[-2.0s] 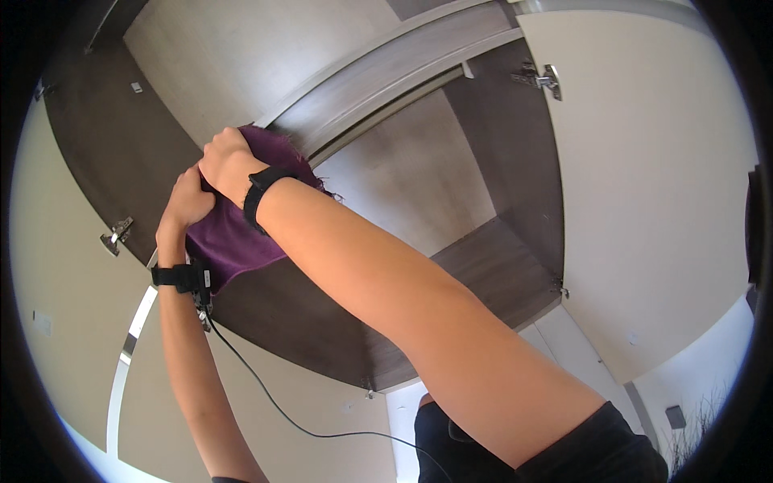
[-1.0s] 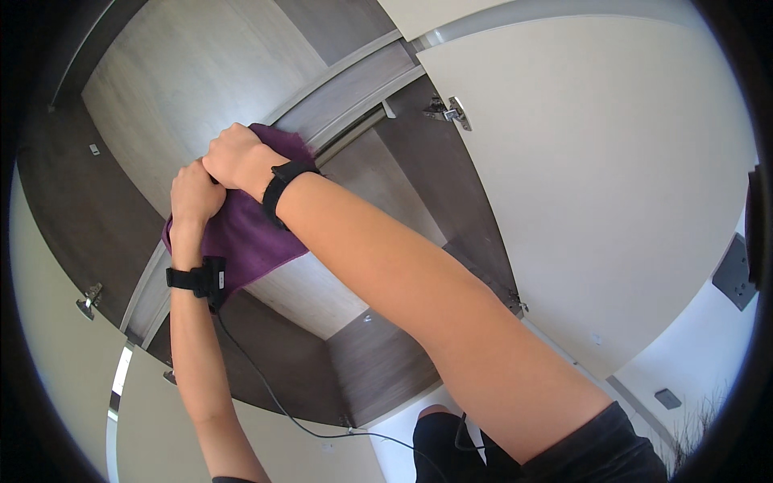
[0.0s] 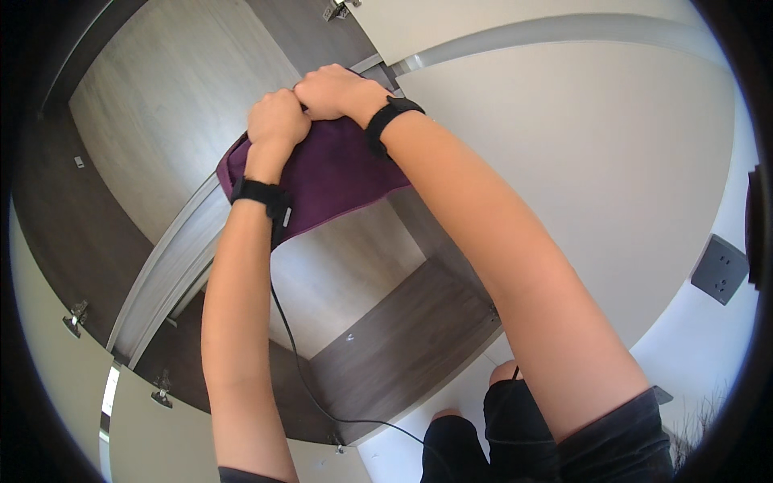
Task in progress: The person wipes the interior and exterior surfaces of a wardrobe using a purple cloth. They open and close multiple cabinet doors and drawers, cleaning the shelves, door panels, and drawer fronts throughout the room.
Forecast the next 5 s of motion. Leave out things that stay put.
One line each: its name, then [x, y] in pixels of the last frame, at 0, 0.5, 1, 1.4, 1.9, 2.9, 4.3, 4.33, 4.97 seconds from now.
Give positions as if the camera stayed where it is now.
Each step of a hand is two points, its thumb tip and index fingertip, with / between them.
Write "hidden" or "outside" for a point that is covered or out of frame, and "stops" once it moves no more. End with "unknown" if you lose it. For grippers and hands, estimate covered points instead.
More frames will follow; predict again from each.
purple cloth: [326, 169] [362, 139] [376, 134] [382, 123] [318, 167] [182, 315] [171, 340] [172, 340] [258, 237]
left hand: [302, 112]/[289, 109] [343, 87]/[331, 83] [345, 97]/[331, 76] [329, 105]/[320, 92] [265, 190]/[252, 169] [131, 312]/[130, 303] [132, 329]/[127, 315] [131, 328]/[126, 312] [207, 210]/[204, 205]
right hand: [307, 114]/[310, 103] [349, 84]/[351, 79] [349, 93]/[354, 72] [352, 92]/[354, 68] [309, 137]/[306, 99] [158, 290]/[152, 262] [138, 303]/[140, 298] [140, 301]/[141, 295] [231, 196]/[225, 179]

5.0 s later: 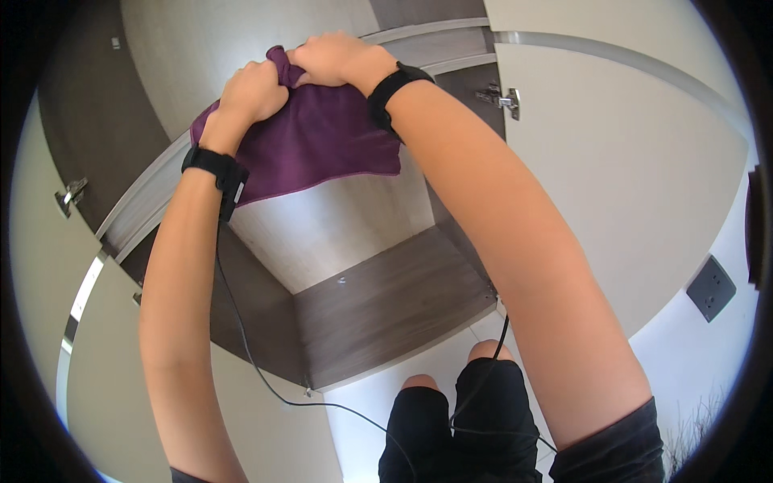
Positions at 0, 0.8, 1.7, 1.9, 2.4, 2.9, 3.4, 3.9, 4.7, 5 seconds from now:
purple cloth: [308, 133] [370, 106] [368, 114] [370, 112] [376, 111] [369, 113] [484, 85] [659, 138] [650, 182] [632, 180]
left hand: [266, 90]/[261, 87] [329, 55]/[325, 53] [320, 58]/[322, 40] [317, 64]/[325, 36] [322, 72]/[337, 36] [326, 76]/[330, 44] [430, 29]/outside [648, 60]/outside [670, 122]/[661, 64] [650, 131]/[653, 77]
right hand: [296, 84]/[295, 67] [363, 58]/[363, 41] [366, 45]/[366, 34] [369, 46]/[368, 35] [370, 55]/[372, 39] [376, 57]/[374, 46] [513, 15]/[515, 5] unknown

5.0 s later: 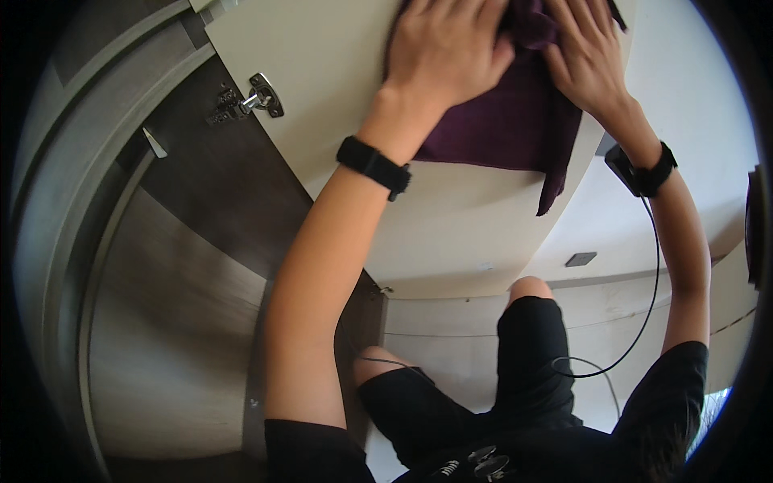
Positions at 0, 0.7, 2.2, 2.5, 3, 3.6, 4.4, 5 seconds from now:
purple cloth: [507, 103] [426, 161] [595, 181] [586, 186] [563, 92] [538, 129] [551, 140] [557, 126]
left hand: [507, 31]/outside [356, 126]/[331, 81] [586, 177]/[592, 157] [576, 188]/[588, 163] [544, 46]/outside [536, 77]/[547, 23] [534, 101]/[552, 72] [502, 160]/[497, 156]
right hand: [554, 33]/outside [440, 117]/[418, 74] [597, 171]/[610, 145] [594, 176]/[604, 150] [582, 77]/[604, 30] [585, 96]/[592, 56] [569, 165]/[587, 132] [602, 132]/[594, 115]

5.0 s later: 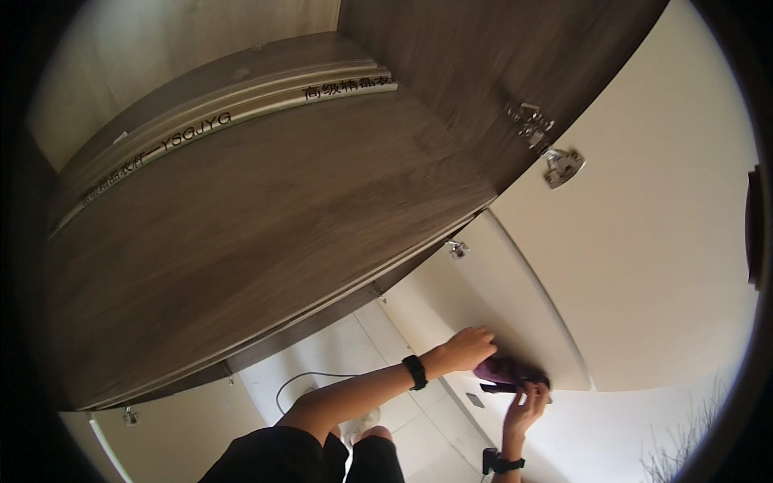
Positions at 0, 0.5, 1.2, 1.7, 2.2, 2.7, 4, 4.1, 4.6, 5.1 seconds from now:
purple cloth: [510, 372] [426, 450] outside hidden hidden hidden hidden hidden hidden hidden
left hand: [479, 357]/[480, 353] [378, 441]/[378, 433] unknown
right hand: [522, 393]/[526, 386] [456, 470]/[468, 471] outside unknown

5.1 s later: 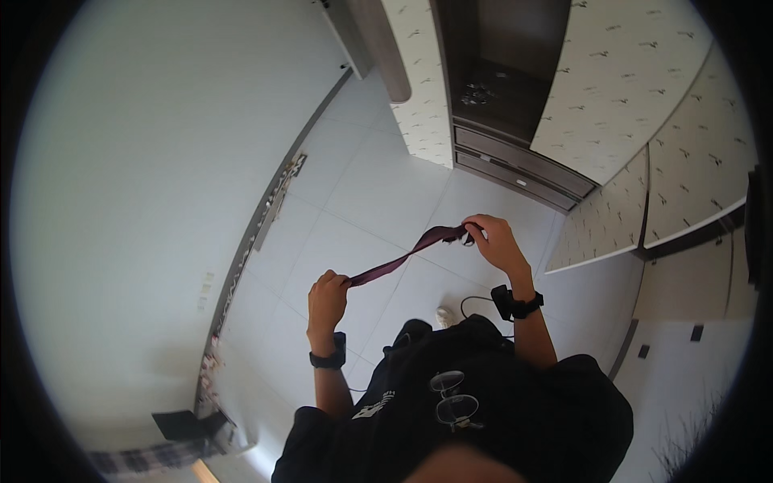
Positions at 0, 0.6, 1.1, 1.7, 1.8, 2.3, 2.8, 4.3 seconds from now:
purple cloth: [411, 251] [411, 185] [407, 64] [412, 30] [407, 24] [431, 27] [427, 61] [557, 145]
tall cream wardrobe door with printed film: [614, 85] [614, 85] [614, 85] [614, 85] [614, 85] [614, 85] [614, 85] [620, 37]
left hand: [347, 282]/[346, 282] [347, 185]/[349, 188] [367, 78]/[371, 74] [377, 56]/[383, 39] [371, 49]/[377, 32] [394, 38]/[399, 20] [418, 47]/[428, 40] [563, 68]/[571, 71]
right hand: [467, 228]/[465, 224] [452, 144]/[453, 145] [466, 58]/[466, 56] [450, 9]/[467, 2] [445, 6]/[463, 0] [465, 34]/[476, 20] [447, 73]/[451, 62] [549, 159]/[566, 151]

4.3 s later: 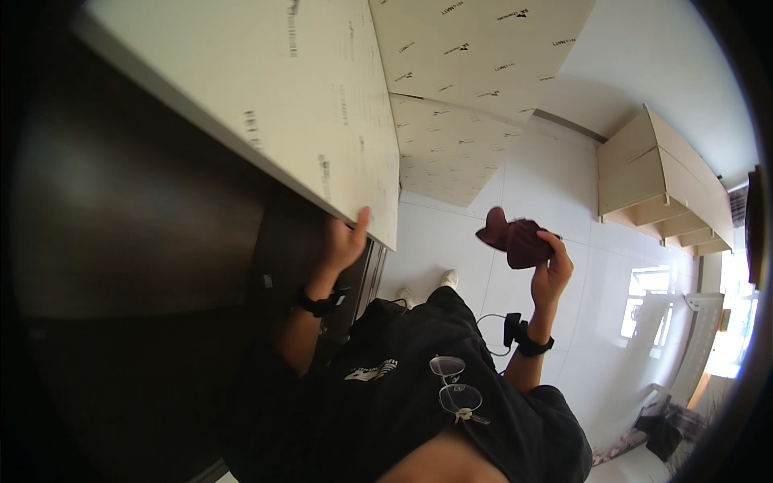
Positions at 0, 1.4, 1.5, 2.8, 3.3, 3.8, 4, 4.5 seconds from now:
purple cloth: [519, 239] [545, 129] [545, 126] [488, 223] [468, 194] [420, 164] [424, 145] [421, 72]
tall cream wardrobe door with printed film: [296, 91] outside outside [462, 49] stops
left hand: [366, 210]/[363, 195] [492, 133]/[497, 116] [491, 129]/[494, 118] [472, 204]/[484, 206] [429, 154]/[436, 156] [396, 113]/[404, 105] [392, 108]/[396, 92] [400, 40]/[396, 14]
right hand: [541, 250]/[539, 232] [552, 130]/[551, 117] [553, 129]/[552, 116] [491, 243]/[500, 233] [513, 239]/[519, 232] [495, 195]/[497, 191] [495, 176]/[494, 172] [500, 54]/[523, 40]

